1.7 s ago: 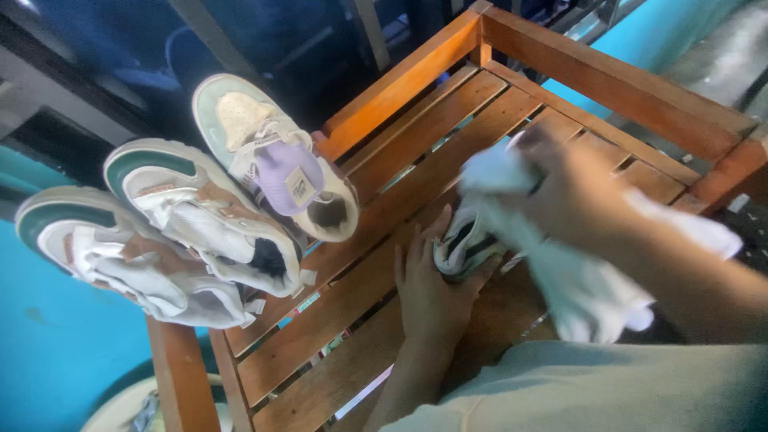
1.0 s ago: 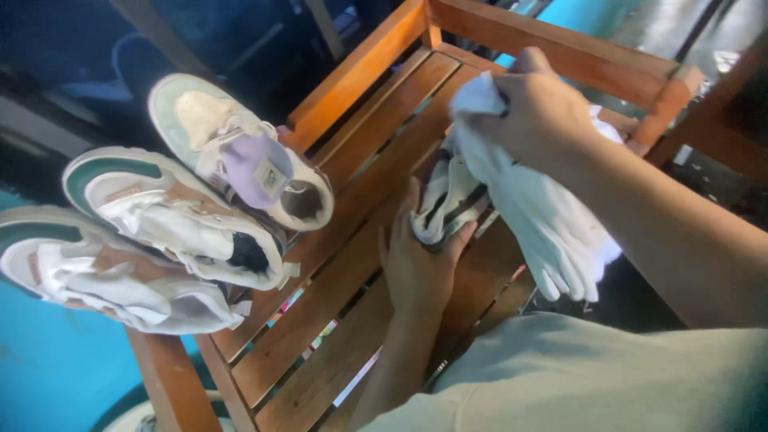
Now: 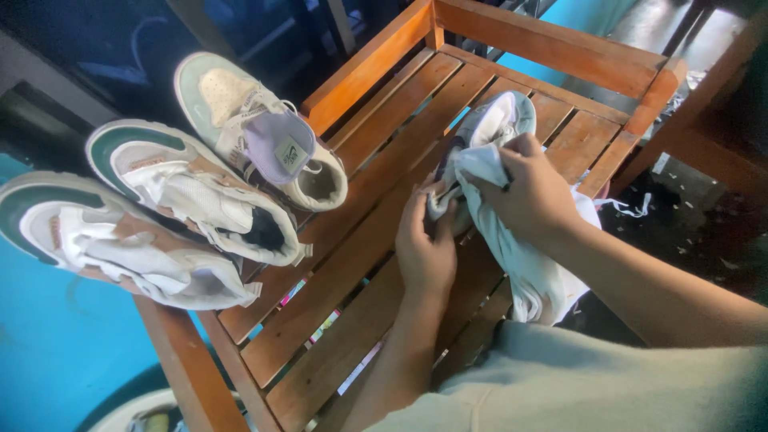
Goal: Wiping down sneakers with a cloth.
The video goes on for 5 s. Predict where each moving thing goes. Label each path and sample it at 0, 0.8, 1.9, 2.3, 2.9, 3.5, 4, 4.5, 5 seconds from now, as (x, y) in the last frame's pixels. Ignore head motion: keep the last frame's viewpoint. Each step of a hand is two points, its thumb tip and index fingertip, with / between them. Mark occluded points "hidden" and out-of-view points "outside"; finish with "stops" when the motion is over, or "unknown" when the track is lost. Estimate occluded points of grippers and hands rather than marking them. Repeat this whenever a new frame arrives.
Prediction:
white cloth with black lettering: (528, 246) (533, 214) (547, 199) (528, 235) (535, 217) (542, 234) (532, 260) (548, 237) (560, 230)
white and mint sneaker with lilac tongue: (482, 150) (455, 185) (474, 179) (490, 142) (472, 168) (477, 158) (487, 154) stops
left hand: (456, 201)/(444, 186) (448, 200)/(457, 190) (467, 203)/(442, 189) (468, 202)/(431, 185) (489, 213)/(426, 174) (482, 214)/(427, 180) (486, 213)/(432, 175) (493, 211)/(433, 173) (493, 205)/(433, 172)
right hand: (471, 182)/(488, 165) (472, 138)/(474, 131) (493, 102)/(516, 106) (456, 184)/(474, 174) (485, 150)/(504, 143) (519, 153)/(534, 166) (489, 201)/(502, 205) (516, 181)/(534, 181) (525, 173)/(540, 172)

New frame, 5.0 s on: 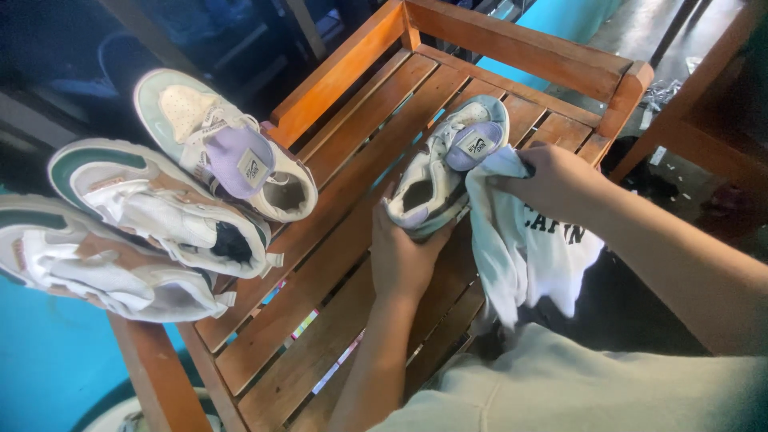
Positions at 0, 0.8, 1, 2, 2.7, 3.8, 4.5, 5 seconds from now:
white cloth with black lettering: (528, 240) (513, 254) (512, 225) (491, 285) (492, 287) (536, 218) (536, 199) (536, 199)
white and mint sneaker with lilac tongue: (446, 166) (446, 164) (433, 173) (436, 170) (427, 179) (425, 184) (419, 180) (431, 178)
left hand: (456, 218)/(398, 185) (452, 221)/(396, 184) (455, 218)/(395, 185) (435, 222)/(393, 190) (437, 228)/(393, 193) (425, 223)/(388, 197) (422, 213)/(381, 194) (431, 206)/(391, 199)
right hand: (491, 184)/(508, 181) (466, 222)/(484, 213) (491, 146)/(504, 143) (461, 226)/(466, 207) (455, 220)/(461, 202) (491, 148)/(503, 136) unknown

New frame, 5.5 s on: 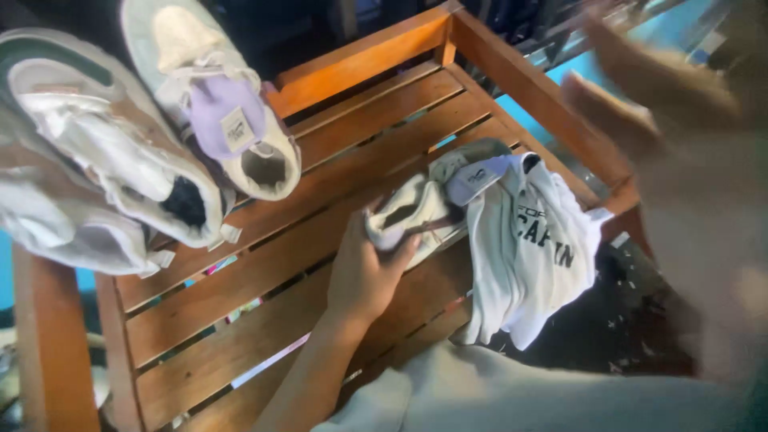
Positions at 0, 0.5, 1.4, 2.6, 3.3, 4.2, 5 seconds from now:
white cloth with black lettering: (530, 250) (527, 259) (525, 205) (514, 173) stops
white and mint sneaker with lilac tongue: (438, 198) (439, 198) (351, 175) (312, 57) (297, 85) stops
light blue and white sneaker: outside outside outside outside outside outside (35, 396)
left hand: (424, 229)/(386, 197) (425, 231)/(387, 198) (296, 236)/(282, 223) (361, 224)/(360, 206) (368, 245)/(360, 230) outside outside
right hand: (511, 167)/(553, 0) (491, 178)/(484, 153) (446, 118)/(452, 94) (346, 91)/(341, 60) (378, 226)/(368, 213) outside outside/(24, 392)

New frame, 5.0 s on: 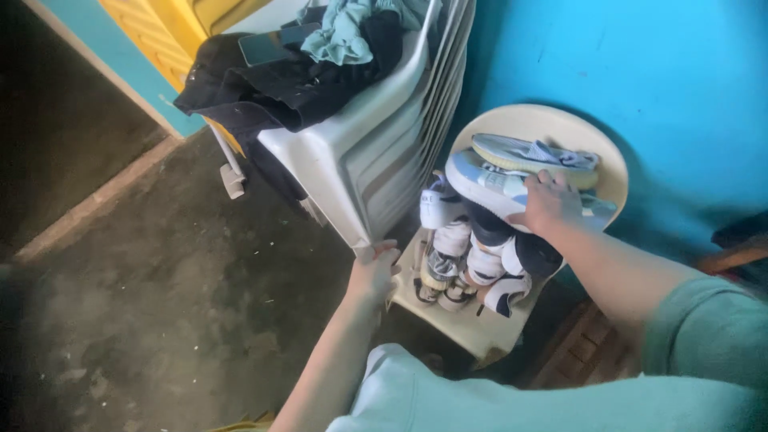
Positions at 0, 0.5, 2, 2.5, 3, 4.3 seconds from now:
light blue and white sneaker: (516, 192) (478, 196) outside outside outside outside
left hand: (393, 252)/(393, 244) (406, 223)/(417, 226) outside outside outside outside
right hand: (507, 218)/(528, 188) (484, 191)/(509, 181) outside outside outside outside

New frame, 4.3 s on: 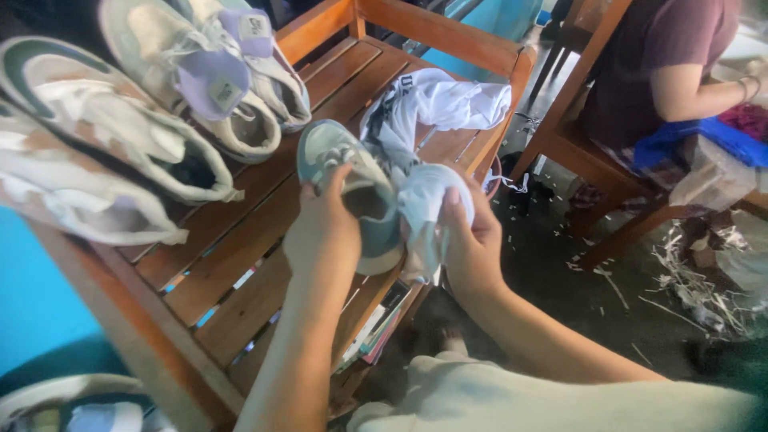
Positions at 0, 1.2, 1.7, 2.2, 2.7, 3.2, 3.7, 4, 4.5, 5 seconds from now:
white cloth with black lettering: (422, 144) (473, 96) (489, 78) (472, 97) (447, 137) (450, 116) (477, 79) (481, 77) (488, 83) (489, 47)
light blue and white sneaker: (352, 192) (416, 152) (404, 146) (385, 167) (381, 175) (387, 170) (388, 165) (387, 162) (388, 163) (367, 222)
left hand: (335, 206)/(344, 172) (401, 137)/(389, 106) (386, 142)/(374, 84) (362, 169)/(392, 135) (367, 156)/(384, 132) (371, 149)/(383, 118) (364, 148)/(376, 114) (363, 143)/(378, 119) (363, 144)/(382, 112) (362, 140)/(366, 145)
right hand: (450, 185)/(439, 177) (403, 90)/(408, 100) (434, 119)/(427, 136) (407, 178)/(408, 183) (419, 130)/(427, 127) (404, 121)/(412, 101) (423, 142)/(402, 122) (420, 144)/(406, 128) (424, 148)/(415, 125) (414, 144)/(403, 58)

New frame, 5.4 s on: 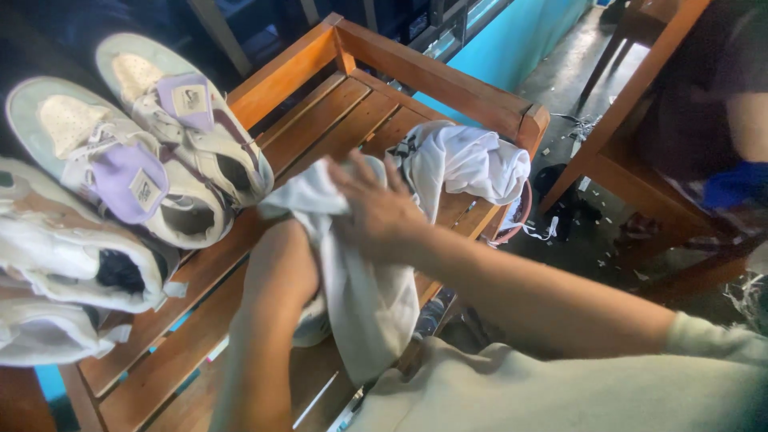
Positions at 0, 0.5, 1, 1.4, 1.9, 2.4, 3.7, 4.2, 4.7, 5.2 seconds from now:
white cloth with black lettering: (390, 234) (392, 211) (388, 214) (406, 212) (416, 216) (403, 196) (380, 243) (413, 187) (394, 205) (375, 214)
light blue and white sneaker: (312, 314) (335, 270) (342, 266) (334, 256) (341, 273) (330, 242) (326, 241) (326, 254) (329, 254) (322, 255)
left hand: (299, 242)/(309, 236) (316, 243)/(330, 219) (326, 240)/(312, 220) (320, 229)/(301, 217) (321, 221)/(294, 222) (297, 206)/(282, 200) (307, 220)/(295, 204) (311, 222)/(298, 208) (311, 223)/(305, 210) (295, 238)/(301, 202)
right hand: (342, 222)/(324, 178) (353, 140)/(353, 114) (310, 230)/(301, 209) (367, 136)/(363, 132) (318, 198)/(301, 181) (352, 261)/(333, 235) (354, 331)/(345, 290) (383, 184)/(374, 182) (378, 285)/(349, 261) (370, 291)/(330, 279)

